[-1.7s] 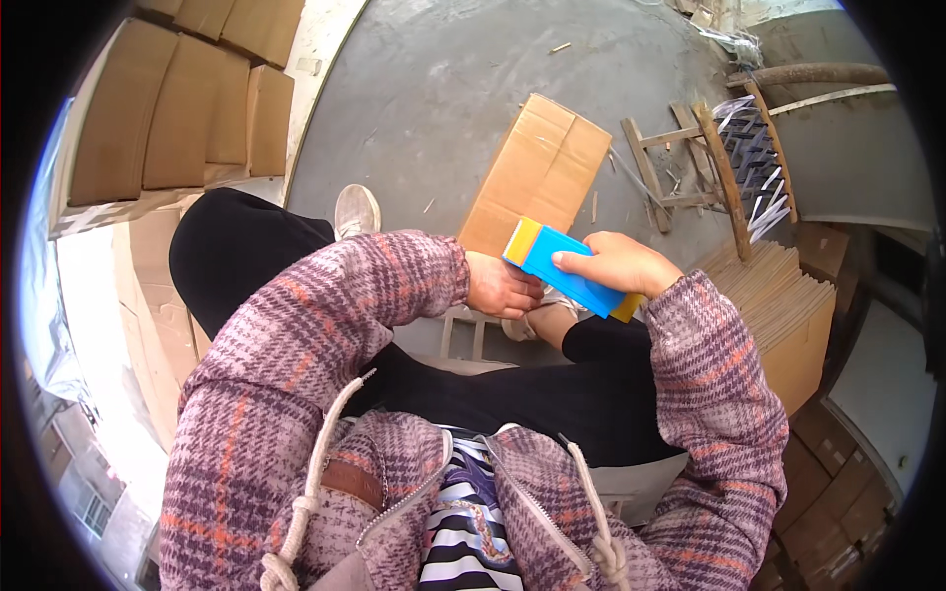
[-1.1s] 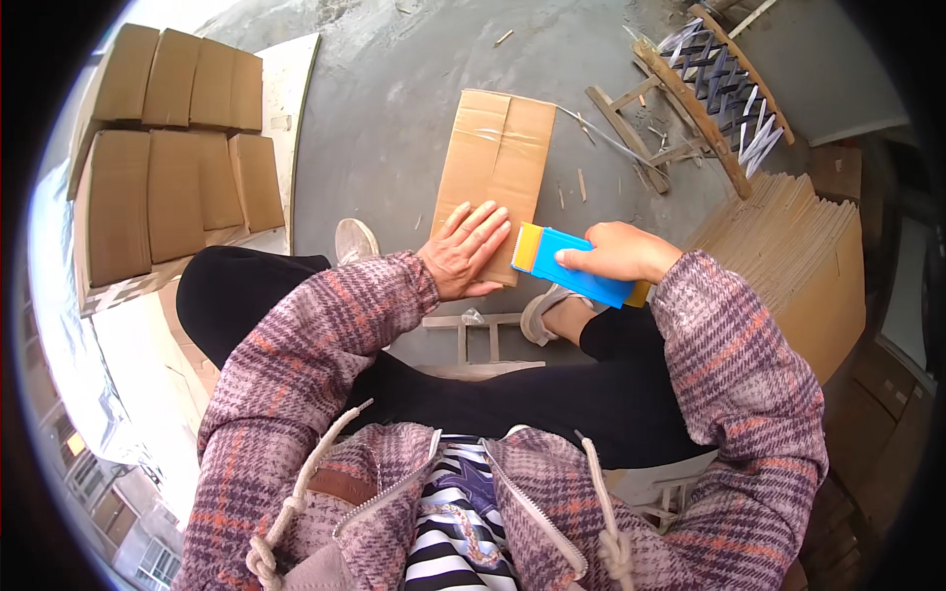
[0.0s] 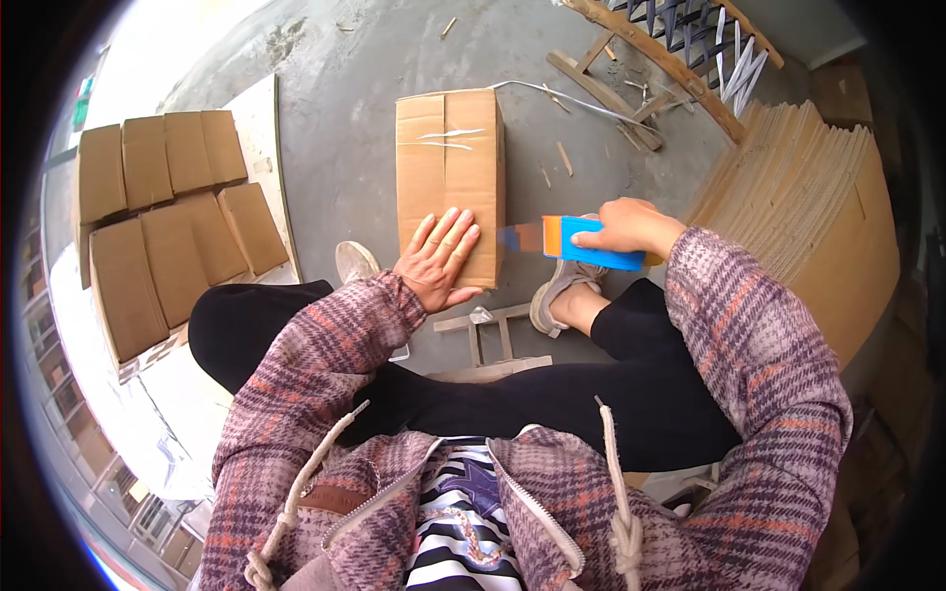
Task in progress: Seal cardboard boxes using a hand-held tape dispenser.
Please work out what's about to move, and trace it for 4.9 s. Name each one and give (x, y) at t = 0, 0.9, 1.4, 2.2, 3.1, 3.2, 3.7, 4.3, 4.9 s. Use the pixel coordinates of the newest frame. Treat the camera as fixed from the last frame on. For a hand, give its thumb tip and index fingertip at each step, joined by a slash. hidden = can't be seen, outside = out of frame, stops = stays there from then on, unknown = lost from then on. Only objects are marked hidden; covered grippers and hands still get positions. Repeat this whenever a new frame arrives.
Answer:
brown cardboard box: (449, 188) (448, 177) (463, 181) (469, 157) (419, 188) (419, 188) (419, 188) (413, 183) (379, 200)
blue and orange tape dispenser: (591, 244) (535, 168) (554, 240) (526, 41) (383, 164) (378, 164) (410, 151) (432, 146) (424, 147)
left hand: (478, 289)/(474, 225) (480, 264)/(458, 203) (461, 111)/(433, 80) (388, 160)/(369, 169) (331, 136)/(346, 142) (323, 139)/(337, 145) (328, 154)/(339, 161) (393, 149)/(402, 155) (371, 147)/(391, 142)
right hand: (576, 244)/(613, 233) (509, 176)/(536, 191) (530, 237)/(549, 259) (520, 59)/(554, 43) (379, 175)/(414, 149) (374, 173)/(411, 149) (383, 153)/(441, 139) (398, 148)/(459, 135) (392, 148)/(446, 141)

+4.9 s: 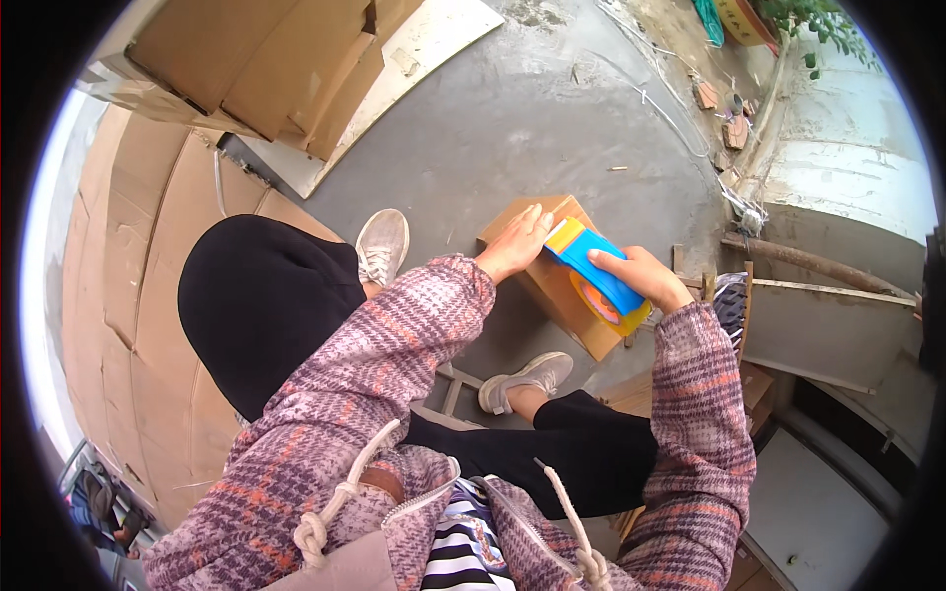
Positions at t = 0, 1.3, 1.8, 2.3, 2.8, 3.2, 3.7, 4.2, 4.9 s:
brown cardboard box: (559, 278) (586, 284) (594, 287) (601, 290) (606, 292) (612, 297) (628, 310) (632, 311) (638, 313)
blue and orange tape dispenser: (597, 272) (629, 341) (620, 333) (628, 342) (629, 352) (624, 349) (631, 369) (626, 366) (607, 335)
left hand: (548, 209)/(538, 206) (545, 203)/(533, 200) (598, 275)/(615, 239) (598, 281)/(615, 244) (600, 297)/(617, 257) (605, 306)/(623, 272) (605, 317)/(622, 269) unknown
right hand: (592, 254)/(600, 276) (632, 332)/(633, 347) (622, 325)/(628, 333) (633, 337)/(637, 344) (636, 349)/(636, 354) (630, 344)/(630, 350) (638, 368)/(632, 370) (634, 366)/(627, 365) (605, 320)/(613, 325)

